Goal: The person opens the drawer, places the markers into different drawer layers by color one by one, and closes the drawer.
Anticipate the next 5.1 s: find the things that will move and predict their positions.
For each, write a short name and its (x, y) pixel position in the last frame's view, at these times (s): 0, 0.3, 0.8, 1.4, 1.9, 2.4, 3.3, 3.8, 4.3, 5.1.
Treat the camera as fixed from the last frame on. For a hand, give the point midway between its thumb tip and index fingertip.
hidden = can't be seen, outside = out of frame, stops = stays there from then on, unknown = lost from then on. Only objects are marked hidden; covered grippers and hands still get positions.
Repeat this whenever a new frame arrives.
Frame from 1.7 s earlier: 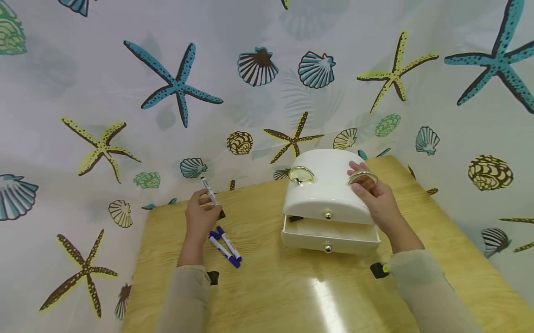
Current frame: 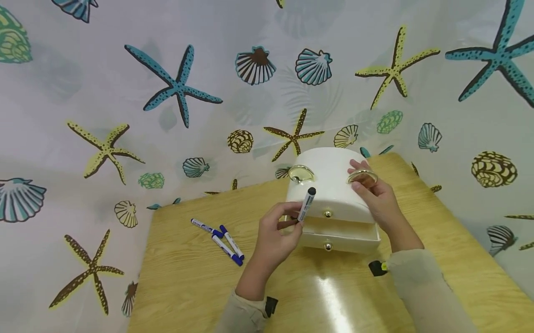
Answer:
white marker with black cap: (305, 209) (314, 218) hidden hidden hidden hidden hidden hidden hidden hidden
white middle drawer with gold knob: (331, 235) (331, 235) (331, 235) (331, 235) (330, 234) (329, 233) (329, 230) (329, 228) stops
left hand: (304, 212) (306, 219) (315, 230) (323, 243) (326, 246) (329, 244) (330, 238) (329, 230) (329, 229) (333, 236)

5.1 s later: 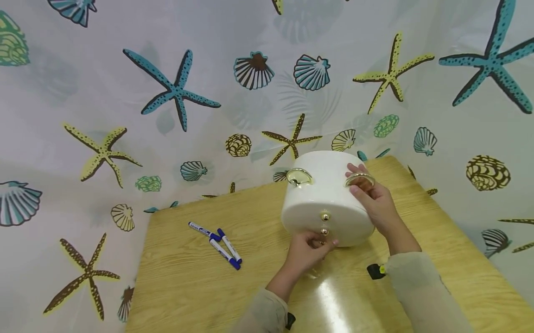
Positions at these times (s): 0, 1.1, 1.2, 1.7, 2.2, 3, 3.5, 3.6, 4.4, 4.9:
left hand: (332, 239) (325, 244) (325, 245) (326, 245) (326, 246) (324, 257) (325, 261) (325, 263) (277, 242) (237, 229)

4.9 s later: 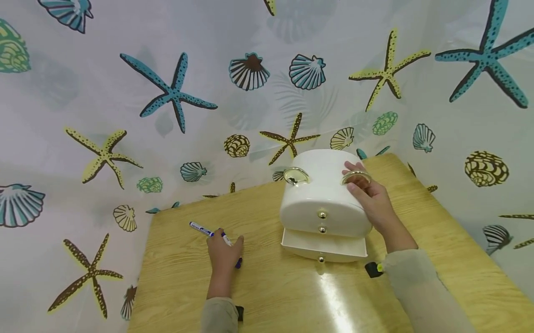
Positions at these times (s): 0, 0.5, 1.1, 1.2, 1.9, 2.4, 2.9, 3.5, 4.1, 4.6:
white marker with blue cap: (229, 243) (229, 244) (235, 245) (235, 245) (244, 242) (258, 232) (274, 230) (289, 230) (298, 233) (301, 235)
left hand: (236, 229) (232, 234) (238, 236) (238, 236) (246, 232) (261, 224) (275, 226) (290, 226) (300, 230) (302, 232)

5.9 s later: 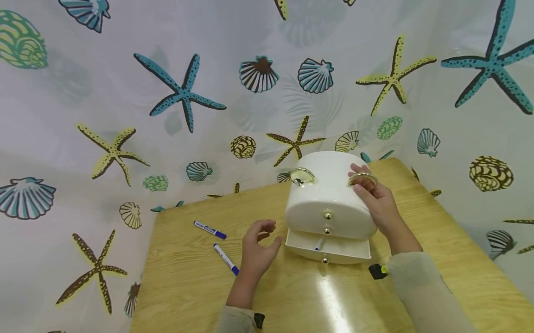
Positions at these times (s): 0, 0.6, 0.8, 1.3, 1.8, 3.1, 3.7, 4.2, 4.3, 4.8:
left hand: (281, 227) (265, 222) (258, 222) (242, 227) (233, 236) (232, 249) stops

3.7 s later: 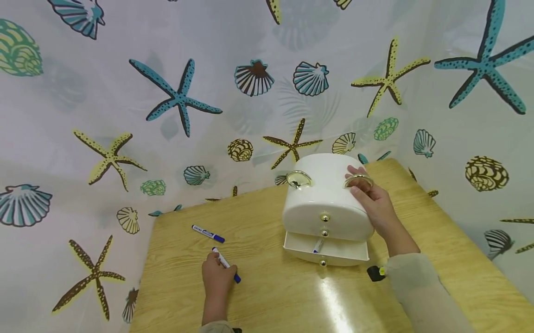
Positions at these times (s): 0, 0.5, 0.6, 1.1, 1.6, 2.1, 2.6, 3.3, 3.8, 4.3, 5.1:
white marker with blue cap: (226, 265) (228, 266) (228, 266) (229, 262) (234, 250) (241, 243) (249, 239) (264, 231) (284, 236) (293, 239) (298, 242)
left hand: (230, 255) (230, 256) (231, 256) (231, 252) (237, 243) (244, 236) (252, 232) (267, 228) (286, 234) (295, 237) (300, 239)

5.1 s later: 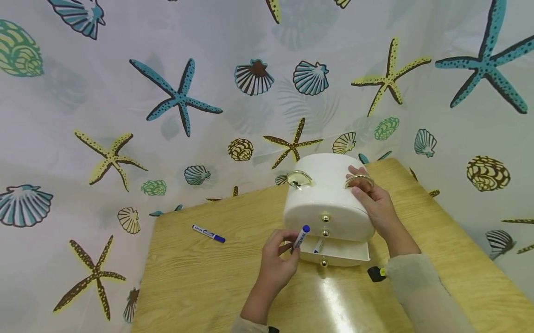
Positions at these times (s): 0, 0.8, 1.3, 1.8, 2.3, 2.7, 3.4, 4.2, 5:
white marker with blue cap: (298, 241) (307, 238) (325, 253) stops
left hand: (300, 239) (305, 238) (303, 238) (290, 234) (274, 230) (255, 228) (239, 232) (234, 235) (234, 239)

